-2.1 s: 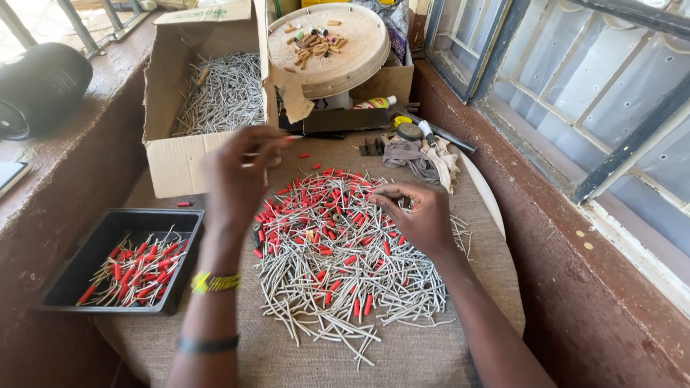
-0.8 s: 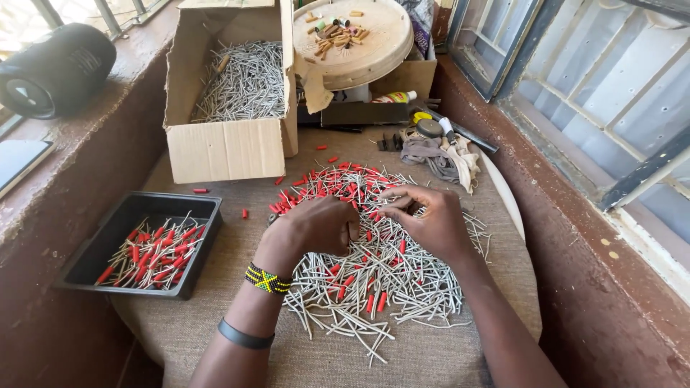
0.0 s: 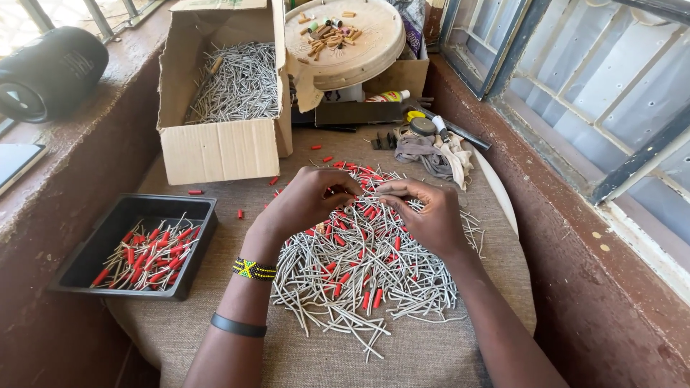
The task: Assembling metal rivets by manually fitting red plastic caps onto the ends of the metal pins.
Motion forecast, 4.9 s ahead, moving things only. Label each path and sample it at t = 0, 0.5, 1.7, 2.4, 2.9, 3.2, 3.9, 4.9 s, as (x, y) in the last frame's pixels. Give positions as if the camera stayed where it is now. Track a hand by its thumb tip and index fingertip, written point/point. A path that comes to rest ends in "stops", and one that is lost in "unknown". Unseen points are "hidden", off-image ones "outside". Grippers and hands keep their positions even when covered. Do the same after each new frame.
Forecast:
left hand: (355, 201)/(358, 196) (360, 199)/(366, 192) (330, 181)/(319, 141) (221, 195)/(235, 161) (319, 197)/(339, 196) (314, 211)/(329, 206) (321, 203)/(325, 205) (328, 195)/(323, 192)
right hand: (385, 195)/(379, 189) (383, 198)/(379, 192) (400, 183)/(396, 163) (384, 189)/(376, 187) (365, 284)/(352, 242) (365, 247)/(358, 239) (349, 224)/(343, 219) (345, 253)/(341, 226)

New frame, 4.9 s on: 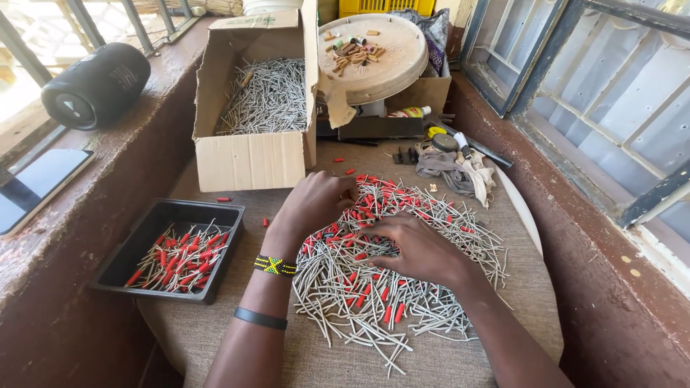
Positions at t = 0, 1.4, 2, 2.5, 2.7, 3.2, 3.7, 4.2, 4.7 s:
left hand: (352, 206)/(347, 203) (375, 189)/(381, 188) (379, 191)/(382, 186) (379, 194)/(383, 190) (387, 199)/(390, 193) (385, 200)/(388, 195) (375, 195)/(378, 188) (376, 193)/(377, 185) (384, 194)/(385, 191)
right hand: (369, 263)/(365, 236) (397, 200)/(394, 193) (403, 202)/(397, 200) (404, 201)/(398, 197) (401, 202)/(395, 199) (403, 206)/(398, 194) (415, 193)/(408, 195) (413, 198)/(409, 191) (412, 198)/(406, 196)

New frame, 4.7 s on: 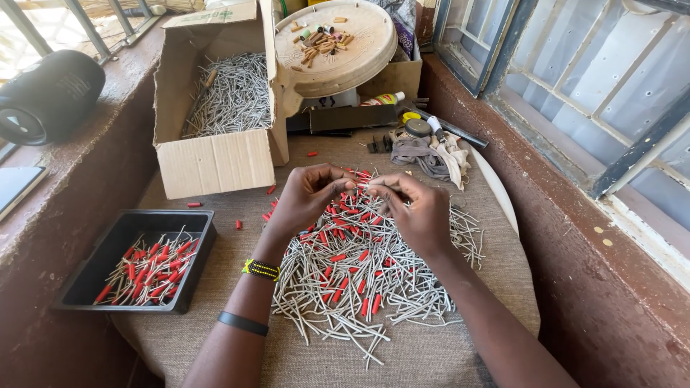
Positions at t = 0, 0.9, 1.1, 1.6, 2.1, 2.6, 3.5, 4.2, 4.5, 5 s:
red plastic cap: (357, 182) (358, 179) (351, 174) (359, 177) (359, 178) (362, 177) (373, 174) (378, 175) (361, 169) hidden
left hand: (352, 184)/(354, 181) (361, 184)/(360, 177) (358, 181)/(355, 172) (363, 181)/(363, 173) (363, 183)/(362, 173) (366, 182)/(365, 173) (367, 183)/(366, 171) (364, 177)/(372, 165) (349, 175)/(355, 169) (152, 239)/(191, 209)
right hand: (380, 186)/(373, 185) (381, 179)/(383, 180) (381, 181)/(381, 176) (382, 184)/(380, 183) (375, 184)/(372, 181) (378, 181)/(373, 180) (389, 177)/(385, 175) (391, 176)/(388, 176) (399, 169)/(392, 169) (368, 195)/(361, 203)

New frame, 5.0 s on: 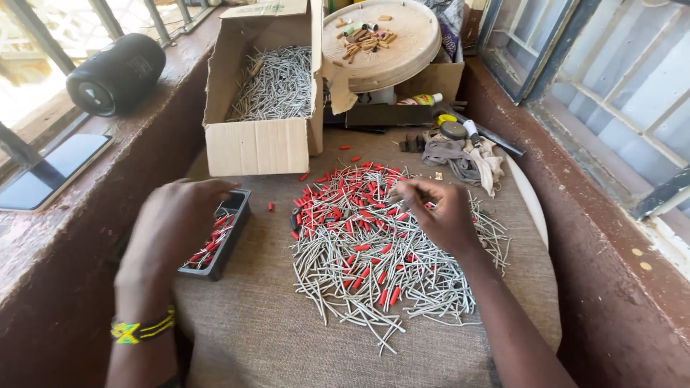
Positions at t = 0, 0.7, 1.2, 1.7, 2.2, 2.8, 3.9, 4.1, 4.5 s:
left hand: (199, 209)/(235, 186) (359, 220)/(362, 214) (360, 202)/(354, 201) (360, 197)/(352, 197) (362, 191)/(359, 188) (355, 225)/(356, 218) (355, 198)/(353, 191) (356, 197)/(356, 190) (364, 173)/(369, 173)
right hand: (400, 189)/(392, 197) (384, 251)/(382, 236) (390, 205)/(377, 198) (360, 261)/(353, 231) (368, 224)/(368, 221) (379, 217)/(370, 215) (350, 250)/(349, 234) (353, 250)/(348, 243) (372, 213)/(366, 209)

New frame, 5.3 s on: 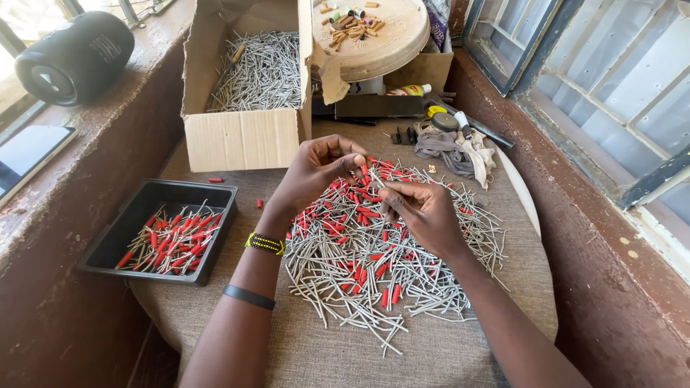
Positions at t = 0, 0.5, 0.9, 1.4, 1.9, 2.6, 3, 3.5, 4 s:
red plastic cap: (364, 168) (385, 183) (382, 175) (375, 167) (369, 160) (373, 168) (365, 155) (373, 165) (379, 170)
grey metal pin: (377, 180) (390, 186) (390, 183) (386, 183) hidden hidden (376, 160) (385, 172) (390, 175)
left hand: (362, 160)/(365, 154) (384, 174)/(383, 168) (375, 170)/(376, 166) (383, 180)/(384, 174) (363, 158)/(363, 153) (371, 166)/(370, 160) (360, 152)/(362, 152) (368, 161)/(369, 162) (373, 166)/(373, 166)
right hand: (383, 196)/(374, 188) (393, 194)/(383, 193) (392, 196)/(390, 167) (393, 193)/(390, 171) (386, 229)/(373, 229) (372, 238)/(376, 239) (389, 191)/(385, 179) (400, 182)/(399, 171) (402, 182)/(400, 175)

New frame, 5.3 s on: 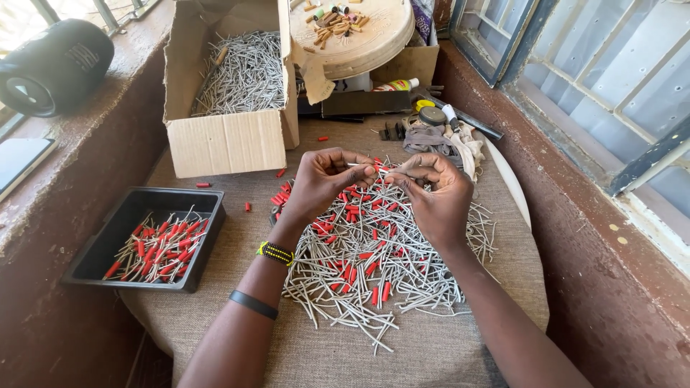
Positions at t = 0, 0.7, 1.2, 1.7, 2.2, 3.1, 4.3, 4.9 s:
grey metal pin: (383, 171) (360, 164) hidden hidden hidden hidden hidden hidden
red plastic cap: hidden hidden hidden hidden hidden hidden (293, 199) (336, 184)
grey metal pin: hidden hidden hidden hidden hidden hidden (346, 200) (355, 186)
left hand: (372, 170)/(371, 164) (375, 169)/(373, 161) (148, 224)/(132, 225) (252, 184)/(248, 184) (273, 204)/(294, 194) (304, 186)/(296, 195) (290, 200)/(290, 201) (335, 184)/(340, 176)
right hand: (387, 173)/(403, 168) (387, 174)/(399, 170) (376, 183)/(379, 175) (295, 298)/(275, 275) (332, 249)/(326, 234) (327, 264)/(307, 229) (359, 206)/(354, 195) (369, 187)/(366, 180)

